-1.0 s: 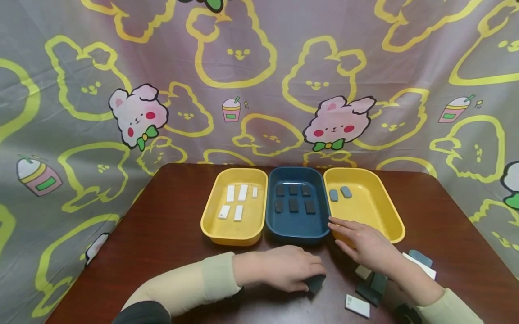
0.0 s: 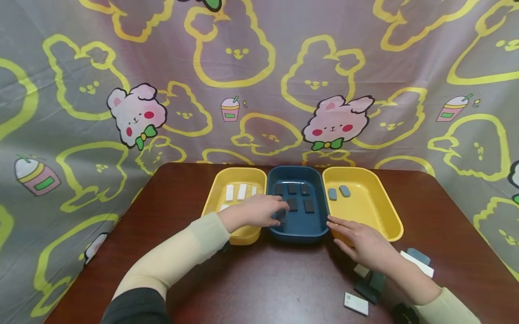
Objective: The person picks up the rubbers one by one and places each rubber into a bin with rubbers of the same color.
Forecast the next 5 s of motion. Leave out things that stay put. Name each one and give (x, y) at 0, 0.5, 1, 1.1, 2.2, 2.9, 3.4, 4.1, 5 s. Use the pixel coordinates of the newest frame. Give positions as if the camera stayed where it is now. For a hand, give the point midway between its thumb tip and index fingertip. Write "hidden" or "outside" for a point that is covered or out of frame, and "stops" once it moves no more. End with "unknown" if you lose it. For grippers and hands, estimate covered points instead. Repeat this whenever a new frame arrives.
small white rubber: (362, 270) (362, 270) (362, 270) (362, 270) (362, 270) (362, 270) (346, 272) (328, 275) (256, 203)
left hand: (285, 218) (282, 222) (283, 220) (283, 220) (338, 247) (365, 275) (367, 276) (331, 275) (259, 206)

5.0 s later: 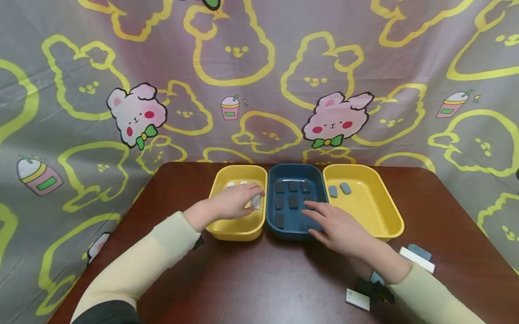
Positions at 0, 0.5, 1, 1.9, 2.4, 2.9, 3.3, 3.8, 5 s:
left hand: (259, 204) (255, 203) (253, 208) (231, 190) (211, 198) stops
right hand: (305, 224) (275, 230) (264, 239) (267, 234) (334, 203) (415, 215) (424, 251) (411, 259) (416, 268)

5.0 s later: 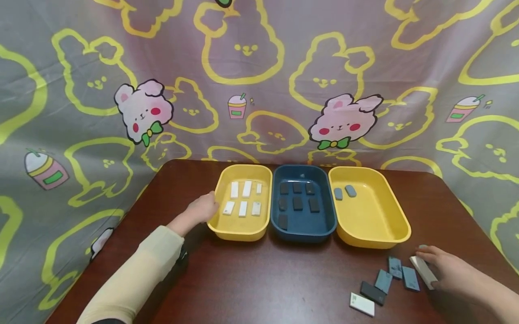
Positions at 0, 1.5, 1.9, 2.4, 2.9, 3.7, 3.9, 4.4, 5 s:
long white rubber: (423, 272) (424, 276) (435, 244) (333, 199) (248, 212) (227, 221) stops
right hand: (422, 274) (418, 279) (430, 248) (332, 204) (246, 213) (225, 226) (224, 227) (223, 224) (229, 214)

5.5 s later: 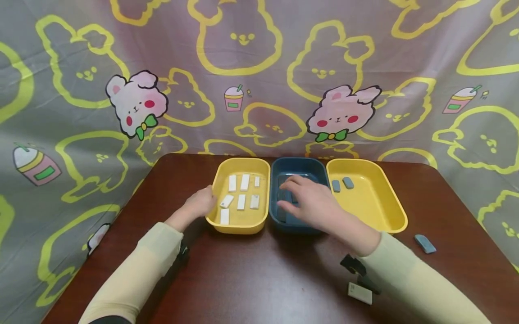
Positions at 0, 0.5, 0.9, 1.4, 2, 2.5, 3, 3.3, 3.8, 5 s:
blue rectangular rubber: (382, 271) (382, 271) (382, 271) (382, 271) (383, 274) (380, 275) (381, 274) (385, 270) (393, 225) (363, 179)
left hand: (211, 192) (212, 193) (211, 194) (212, 195) (211, 193) (212, 194) (212, 194) (213, 196) (235, 171) (346, 211)
right hand: (278, 199) (372, 215) (406, 262) (385, 274) (377, 278) (376, 283) (373, 280) (377, 276) (385, 230) (361, 178)

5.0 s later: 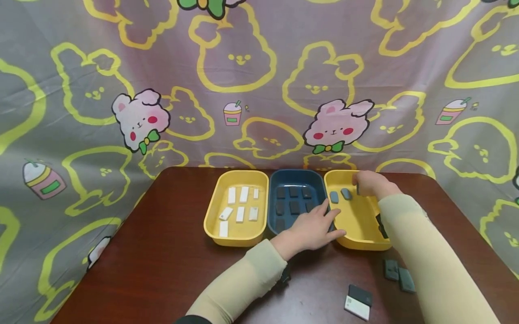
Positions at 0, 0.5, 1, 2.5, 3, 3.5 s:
blue rubber with rounded end: hidden hidden hidden (425, 255) (423, 254) (428, 238)

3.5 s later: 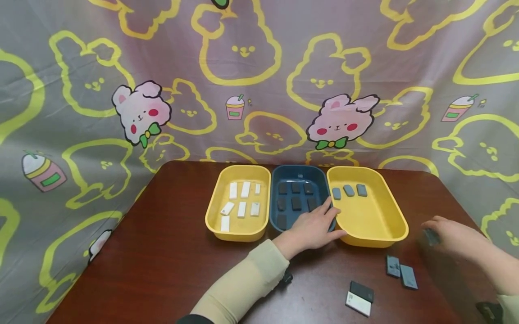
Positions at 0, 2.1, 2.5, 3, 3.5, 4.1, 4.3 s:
blue rubber with rounded end: (431, 237) (342, 208) stops
right hand: (429, 236) (340, 212) (348, 207) (399, 200) (430, 255) (402, 277) (401, 278)

